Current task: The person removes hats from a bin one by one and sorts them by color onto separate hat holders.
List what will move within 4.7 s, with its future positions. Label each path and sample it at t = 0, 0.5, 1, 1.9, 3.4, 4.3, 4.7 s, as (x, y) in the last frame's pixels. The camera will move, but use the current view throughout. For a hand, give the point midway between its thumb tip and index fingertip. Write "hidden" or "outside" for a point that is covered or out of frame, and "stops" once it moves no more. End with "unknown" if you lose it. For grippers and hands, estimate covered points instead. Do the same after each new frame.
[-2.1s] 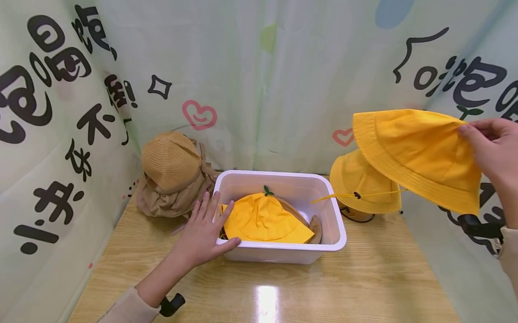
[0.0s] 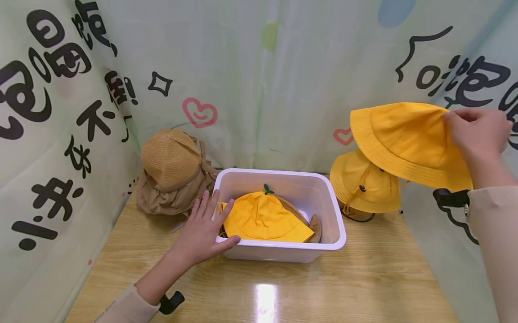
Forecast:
yellow bucket hat with green sprout: hidden (388, 157) (381, 162) (369, 171) (371, 168) (369, 170) (366, 171)

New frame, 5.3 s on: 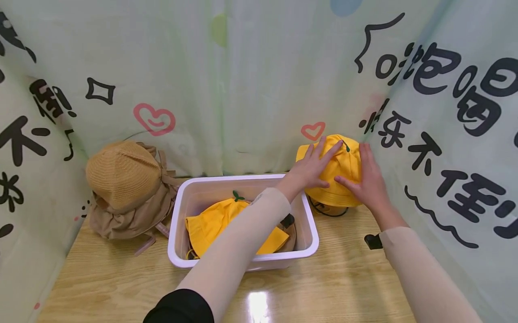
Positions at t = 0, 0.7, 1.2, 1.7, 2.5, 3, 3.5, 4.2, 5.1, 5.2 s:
left hand: (341, 164) (338, 165) (342, 170) (343, 171) (345, 171) (337, 165) (308, 151) (235, 177) (199, 230) (198, 232)
right hand: (352, 160) (351, 152) (349, 170) (349, 171) (350, 178) (347, 181) (331, 183) (304, 180) (260, 180) (256, 183)

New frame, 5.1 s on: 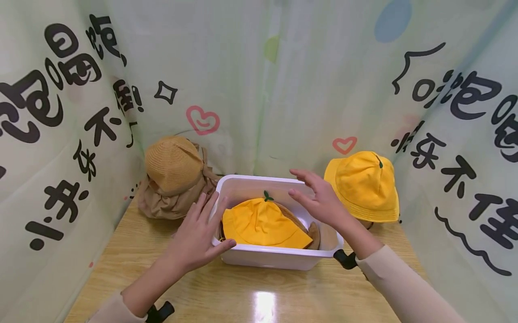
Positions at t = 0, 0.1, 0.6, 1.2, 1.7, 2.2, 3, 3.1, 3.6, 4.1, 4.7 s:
yellow bucket hat with green sprout: (262, 225) (262, 225) (262, 225) (262, 225) (262, 225) (260, 222) (259, 223) (259, 223) (261, 220) (263, 214) (266, 203)
right hand: (296, 181) (291, 184) (278, 190) (276, 198) (278, 204) (278, 207) (275, 208) (275, 207) (277, 201) (284, 192) (289, 182)

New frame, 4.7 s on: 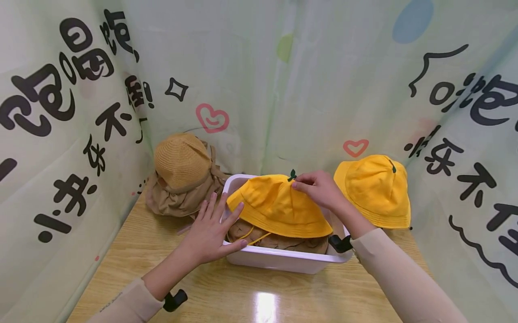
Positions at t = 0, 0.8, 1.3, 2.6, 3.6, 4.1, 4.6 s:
yellow bucket hat with green sprout: (278, 206) (284, 194) (291, 189) (325, 178) (351, 177) (364, 182) (380, 182)
right hand: (298, 184) (308, 172) (315, 164) (346, 151) (381, 151) (397, 155) (417, 156)

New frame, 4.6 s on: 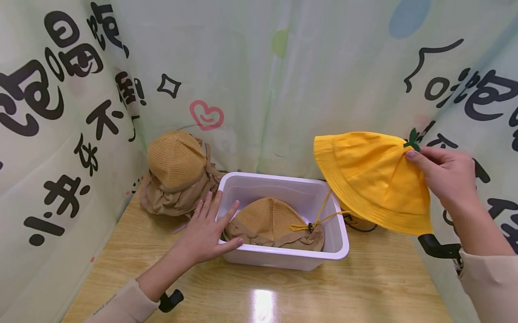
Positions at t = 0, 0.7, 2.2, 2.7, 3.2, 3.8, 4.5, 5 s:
yellow bucket hat with green sprout: (376, 179) (398, 181) (447, 183) (458, 184) (462, 179) (455, 170) (422, 172) (411, 168)
right hand: (412, 153) (439, 153) (501, 154) (513, 157) (515, 150) (506, 136) (468, 136) (455, 135)

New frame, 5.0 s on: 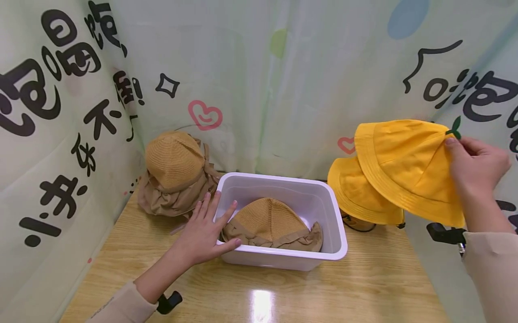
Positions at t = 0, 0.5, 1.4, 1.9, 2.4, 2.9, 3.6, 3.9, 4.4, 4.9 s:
yellow bucket hat with green sprout: (410, 169) (392, 175) (381, 180) (378, 181) (377, 182) (376, 182) (374, 184) (373, 184) (372, 184) (373, 179)
right hand: (454, 136) (425, 147) (411, 153) (409, 155) (408, 156) (407, 156) (406, 158) (404, 159) (405, 164) (391, 183)

